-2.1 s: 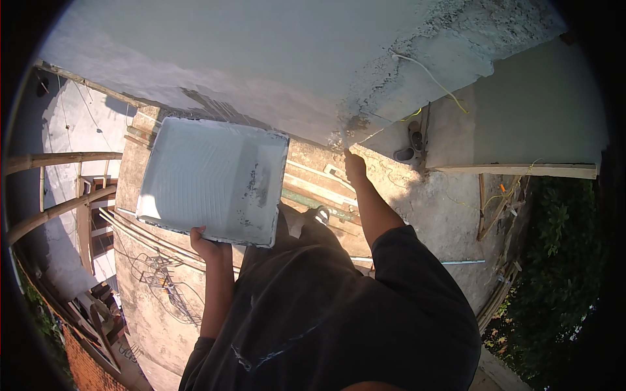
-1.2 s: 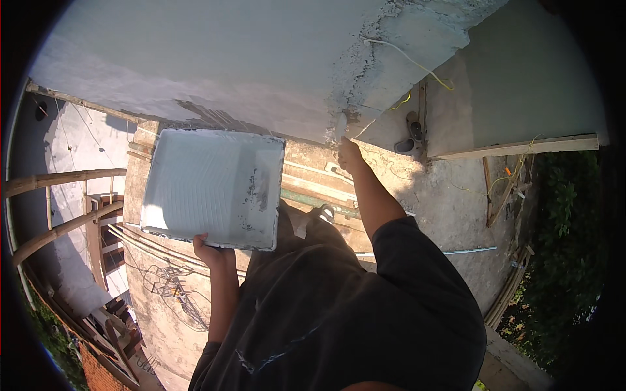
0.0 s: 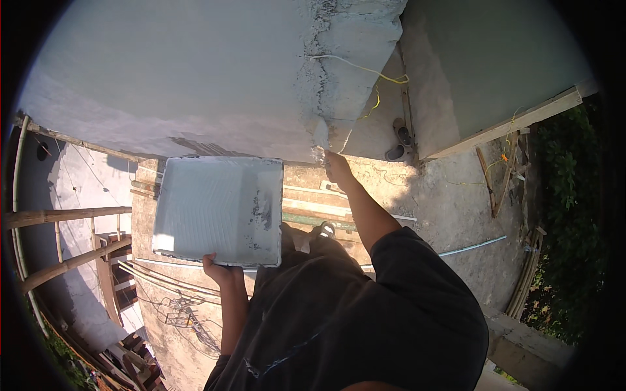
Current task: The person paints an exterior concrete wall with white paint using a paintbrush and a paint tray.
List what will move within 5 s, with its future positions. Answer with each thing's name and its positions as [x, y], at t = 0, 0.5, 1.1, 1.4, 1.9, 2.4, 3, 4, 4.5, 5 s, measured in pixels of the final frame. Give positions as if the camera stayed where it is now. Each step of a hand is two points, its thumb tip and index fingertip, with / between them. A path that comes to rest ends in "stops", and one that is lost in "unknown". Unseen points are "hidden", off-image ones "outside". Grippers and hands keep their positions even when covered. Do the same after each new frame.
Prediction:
rectangular paint tray: [220, 210] [221, 203] [231, 193] [235, 193] [230, 193] [235, 190] [235, 192] [243, 199] [219, 186] [199, 189]
wide paintbrush: [321, 136] [319, 130] [323, 111] [327, 95] [324, 97] [335, 116] [332, 123] [308, 168] [262, 186] [237, 185]
left hand: [212, 252]/[214, 236] [214, 248]/[215, 228] [222, 239]/[223, 218] [224, 238]/[226, 216] [223, 243]/[222, 219] [225, 243]/[225, 219] [226, 244]/[226, 219] [237, 244]/[237, 222] [213, 232]/[215, 213] [194, 234]/[196, 216]
right hand: [327, 151]/[326, 161] [325, 147]/[326, 158] [331, 128]/[335, 140] [337, 120]/[337, 133] [332, 122]/[334, 130] [342, 134]/[347, 141] [341, 138]/[347, 147] [332, 194]/[331, 199] [294, 211]/[293, 201] [264, 209]/[266, 192]

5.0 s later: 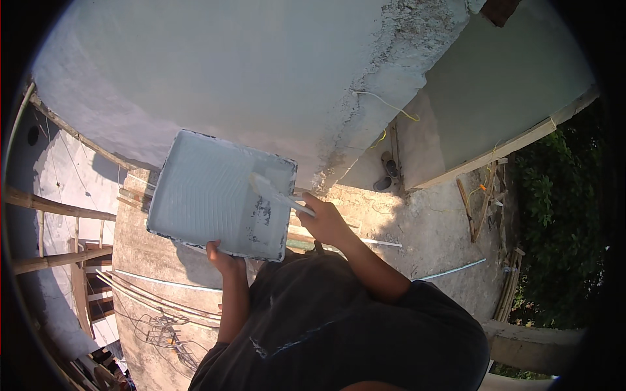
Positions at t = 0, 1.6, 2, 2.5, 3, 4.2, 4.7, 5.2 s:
rectangular paint tray: [224, 195] [217, 190] [208, 192] [210, 193] [211, 199] [218, 199] stops
wide paintbrush: [273, 193] [272, 198] [268, 203] [262, 206] [257, 227] [269, 207] [257, 222] [252, 229]
left hand: [216, 240]/[217, 223] [207, 241]/[208, 223] [202, 243]/[201, 226] [209, 242]/[205, 233] [203, 243]/[202, 228] [204, 242]/[205, 225] [201, 243]/[202, 227] [202, 239]/[205, 222]
right hand: [300, 216]/[300, 202] [296, 212]/[295, 200] [294, 213]/[290, 203] [290, 214]/[286, 204] [281, 234]/[278, 222] [291, 219]/[291, 209] [280, 230]/[277, 220] [272, 235]/[273, 225]

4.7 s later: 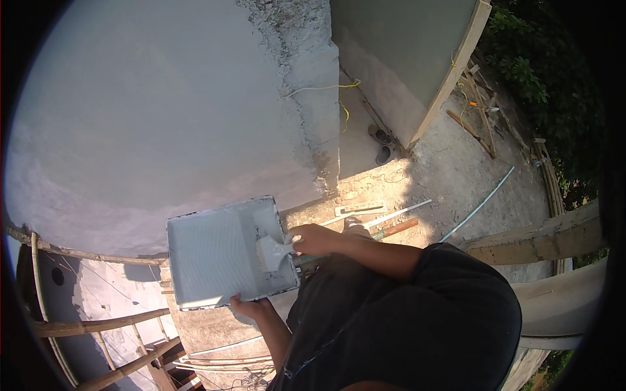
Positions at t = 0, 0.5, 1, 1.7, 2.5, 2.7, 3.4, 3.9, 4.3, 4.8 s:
rectangular paint tray: [231, 253] [234, 250] [234, 250] [236, 250] [237, 250] [233, 252] [234, 246] [242, 228] [231, 250] [232, 239]
wide paintbrush: [274, 251] [271, 259] [269, 255] [276, 268] [271, 247] [271, 267] [271, 269] [279, 249] [267, 251] [267, 232]
left hand: [237, 292]/[233, 278] [237, 289]/[234, 273] [235, 292]/[232, 276] [236, 292]/[234, 275] [238, 294]/[237, 275] [235, 295]/[234, 277] [233, 288]/[233, 269] [236, 272]/[237, 255] [235, 296]/[234, 278] [236, 285]/[234, 267]
right hand: [295, 248]/[291, 240] [291, 256]/[288, 246] [287, 253]/[286, 243] [288, 256]/[290, 249] [286, 243]/[289, 236] [284, 260]/[287, 251] [287, 264]/[288, 254] [299, 250]/[295, 236] [285, 254]/[280, 237] [290, 239]/[286, 224]

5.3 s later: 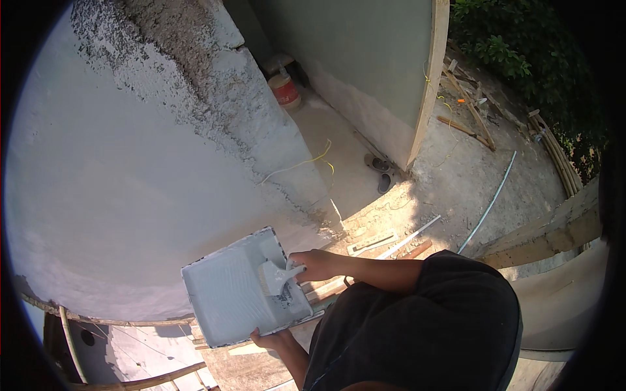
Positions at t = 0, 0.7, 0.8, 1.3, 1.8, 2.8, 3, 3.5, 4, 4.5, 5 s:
rectangular paint tray: [245, 287] [257, 281] [259, 279] [260, 274] [257, 289] [256, 299] stops
wide paintbrush: [278, 277] [300, 284] [304, 288] [305, 280] [286, 245] [323, 219] [321, 222] [321, 224] [324, 217] [319, 217] [319, 218]
left hand: [254, 329]/[251, 312] [267, 322]/[262, 305] [269, 320]/[264, 303] [270, 316]/[265, 301] [271, 327]/[265, 313] [267, 337]/[262, 324] stops
right hand: [298, 282]/[293, 267] [317, 279]/[313, 270] [321, 281]/[318, 272] [325, 275]/[320, 267] [322, 239]/[319, 244] [332, 228]/[331, 231] stops

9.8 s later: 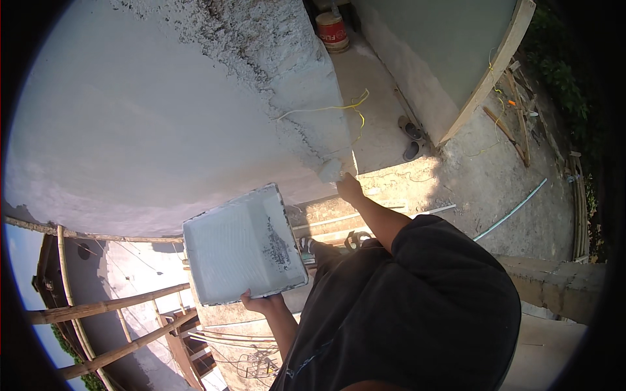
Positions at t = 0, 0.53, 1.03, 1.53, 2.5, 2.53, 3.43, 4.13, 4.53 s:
wide paintbrush: [331, 172] [329, 177] [339, 169] [336, 171] [339, 175] [339, 172] [340, 171] [347, 167] [354, 169]
right hand: [338, 185]/[343, 181] [335, 186]/[340, 184] [341, 182]/[343, 183] [338, 182]/[341, 185] [338, 183]/[341, 186] [337, 182]/[340, 186] [342, 183]/[343, 185] [352, 181]/[354, 183] [358, 183]/[360, 185]

